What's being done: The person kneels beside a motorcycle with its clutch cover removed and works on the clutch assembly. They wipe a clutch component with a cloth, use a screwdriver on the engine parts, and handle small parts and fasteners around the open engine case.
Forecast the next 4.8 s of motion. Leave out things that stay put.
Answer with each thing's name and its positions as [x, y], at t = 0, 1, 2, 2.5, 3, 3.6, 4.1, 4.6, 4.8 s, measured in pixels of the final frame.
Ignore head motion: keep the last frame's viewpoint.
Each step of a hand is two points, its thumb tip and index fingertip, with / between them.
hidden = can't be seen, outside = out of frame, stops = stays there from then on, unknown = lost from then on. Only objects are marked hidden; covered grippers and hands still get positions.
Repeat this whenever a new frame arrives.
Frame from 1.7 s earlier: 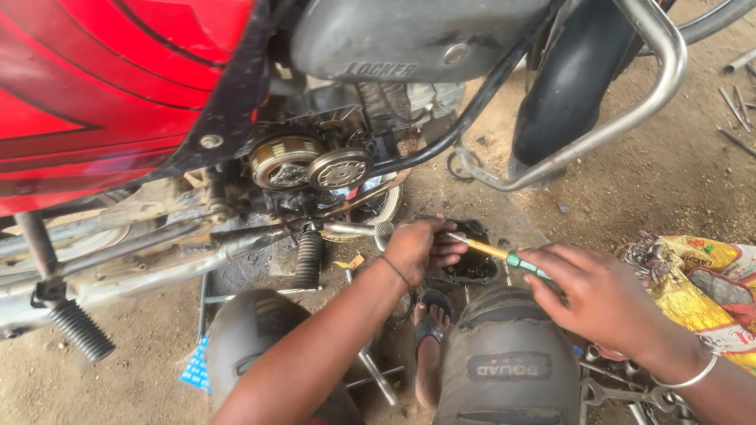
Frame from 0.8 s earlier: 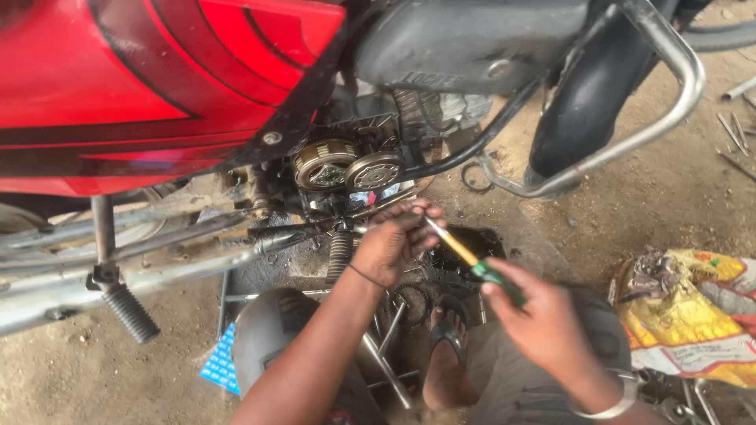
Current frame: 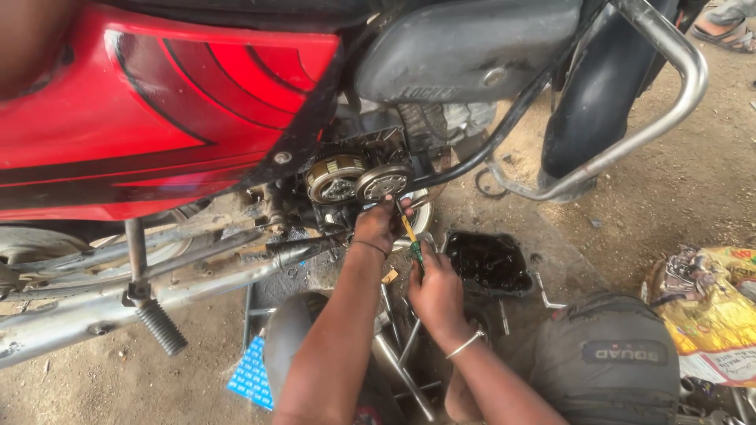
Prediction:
left hand: [391, 195]/[398, 195] [404, 204]/[406, 204] [398, 200]/[397, 198] [398, 200]/[393, 198] [402, 200]/[397, 197] [407, 207]/[401, 202] [407, 207]/[403, 204] [381, 197]/[391, 197] [379, 196]/[391, 198]
right hand: [415, 264]/[423, 239] [417, 254]/[415, 253] [430, 262]/[417, 268] [426, 264]/[421, 266] [420, 271]/[430, 256] [433, 267]/[423, 277] [420, 268]/[429, 247] [419, 267]/[423, 246] [420, 268]/[421, 253]

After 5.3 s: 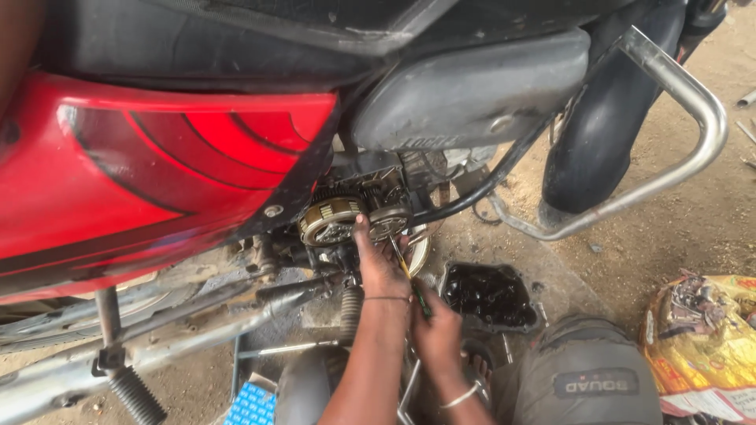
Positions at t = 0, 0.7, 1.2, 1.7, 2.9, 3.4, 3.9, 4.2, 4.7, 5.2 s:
green-handled screwdriver with yellow shaft: [410, 277] [480, 276] [488, 295] [486, 292] [540, 314] [540, 313] [501, 311] [455, 290] [434, 257] [434, 260]
small metal screw: hidden hidden hidden hidden [485, 263] [485, 258] [470, 257] [427, 235] [406, 210] [406, 208]
left hand: [359, 221]/[387, 224] [384, 208]/[396, 211] [419, 201]/[434, 200] [415, 198]/[430, 199] [485, 259]/[485, 263] [481, 252]/[488, 254] [469, 251]/[471, 247] [428, 234]/[428, 235] [402, 211]/[403, 208] [402, 210]/[403, 206]
right hand: [413, 299]/[416, 277] [477, 290]/[479, 269] [492, 303]/[490, 291] [488, 299]/[488, 287] [554, 337]/[553, 309] [550, 336]/[551, 309] [505, 343]/[508, 312] [460, 323]/[460, 290] [439, 291]/[437, 260] [438, 285]/[440, 255]

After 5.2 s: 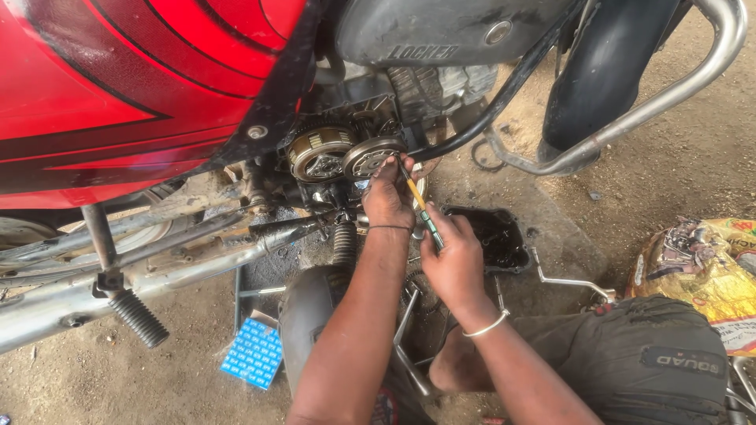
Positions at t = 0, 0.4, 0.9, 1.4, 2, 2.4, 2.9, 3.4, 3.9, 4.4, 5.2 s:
green-handled screwdriver with yellow shaft: [423, 209] [419, 206] [419, 208] [416, 208] [427, 212] [425, 214] [429, 218] [422, 227] [429, 225] stops
left hand: [393, 160]/[394, 156] [393, 158]/[395, 156] [393, 163]/[397, 158] [395, 163]/[400, 157] [398, 166]/[400, 162] [399, 168]/[399, 164] [402, 166]/[404, 165] [397, 175]/[396, 171] [399, 166]/[398, 168] [400, 165]/[401, 167] [403, 174]/[407, 168]
right hand: [427, 235]/[429, 203] [423, 235]/[426, 203] [424, 224]/[423, 205] [428, 220]/[426, 205] [449, 242]/[439, 252] [453, 247]/[445, 242] [449, 245]/[441, 252] [422, 257]/[439, 237] [452, 245]/[434, 246] [453, 239]/[432, 246] [438, 242]/[439, 237]

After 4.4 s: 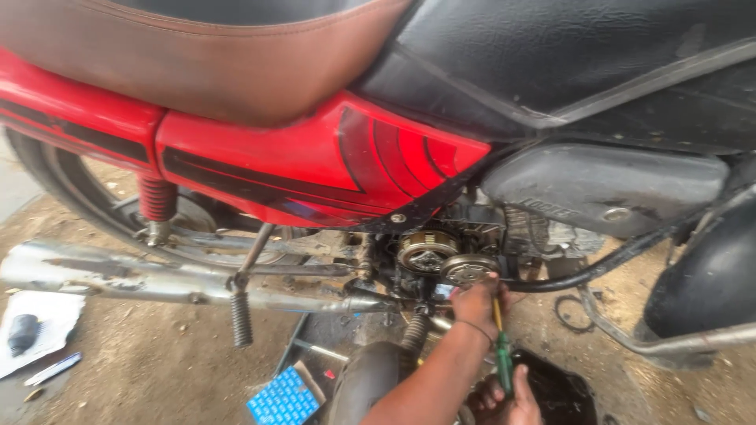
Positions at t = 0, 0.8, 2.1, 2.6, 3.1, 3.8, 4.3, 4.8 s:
green-handled screwdriver with yellow shaft: [502, 338] [510, 332] [496, 333] [503, 324] [496, 327] [497, 322] [493, 324] [479, 323]
left hand: [494, 274]/[494, 276] [492, 283]/[498, 278] [492, 281]/[495, 276] [466, 247]/[468, 256] [465, 247]/[470, 258] [466, 244]/[466, 252] [465, 244]/[468, 252] [456, 239]/[492, 263]
right hand: [523, 364]/[498, 362] [517, 358]/[516, 354] [491, 356]/[502, 337] [500, 337]/[511, 321] [495, 343]/[499, 337] [494, 336]/[504, 327] [493, 337]/[499, 328] [478, 343]/[491, 324]

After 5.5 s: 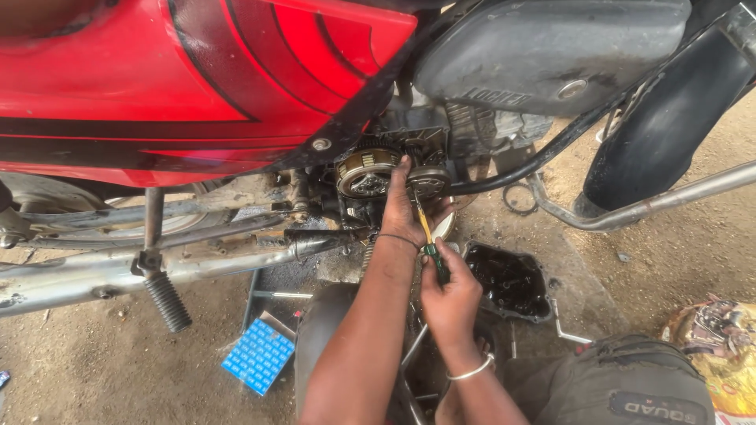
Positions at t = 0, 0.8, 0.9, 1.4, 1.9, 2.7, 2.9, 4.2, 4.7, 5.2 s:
green-handled screwdriver with yellow shaft: [429, 242] [428, 241] [427, 240] [427, 240] [438, 242] [430, 246] [430, 244] [553, 274] [527, 267] [512, 271]
left hand: [402, 159]/[435, 176] [404, 160]/[426, 170] [404, 161]/[422, 167] [395, 165]/[417, 171] [392, 159]/[410, 167] [390, 159]/[418, 170] [394, 158]/[415, 169] [469, 177]/[465, 188] [503, 192]/[507, 200] [510, 193]/[511, 200]
right hand: [428, 261]/[438, 239] [424, 256]/[434, 236] [425, 255]/[435, 236] [426, 252]/[429, 237] [437, 259]/[443, 239] [431, 260]/[436, 240] [431, 259]/[436, 242] [561, 287]/[556, 266] [534, 278]/[528, 264] [520, 281]/[514, 268]

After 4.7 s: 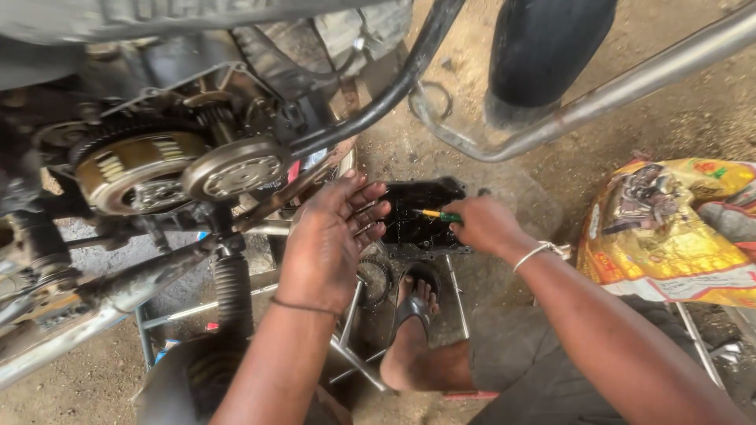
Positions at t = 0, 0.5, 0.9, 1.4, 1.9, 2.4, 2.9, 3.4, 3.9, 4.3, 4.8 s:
green-handled screwdriver with yellow shaft: [444, 216] [432, 222] [430, 220] [431, 221] [476, 275] [471, 299] [468, 298] [460, 287] [413, 295] [282, 347] [281, 306]
small metal screw: hidden hidden hidden hidden hidden [410, 227] [404, 225] [394, 212] [352, 211] [256, 223] [253, 202]
left hand: [348, 175]/[362, 180] [363, 168]/[372, 173] [362, 168]/[373, 174] [370, 181]/[372, 177] [393, 219]/[390, 224] [406, 218]/[414, 234] [397, 210]/[407, 215] [384, 202]/[399, 203] [335, 201]/[354, 201] [240, 223]/[259, 211] [247, 203]/[265, 197]
right hand: [455, 229]/[446, 211] [442, 233]/[433, 217] [441, 231]/[433, 216] [449, 236]/[438, 216] [499, 305]/[493, 274] [500, 336]/[493, 302] [496, 335]/[489, 303] [482, 324]/[483, 293] [435, 332]/[434, 302] [303, 378]/[291, 344] [304, 343]/[282, 311]

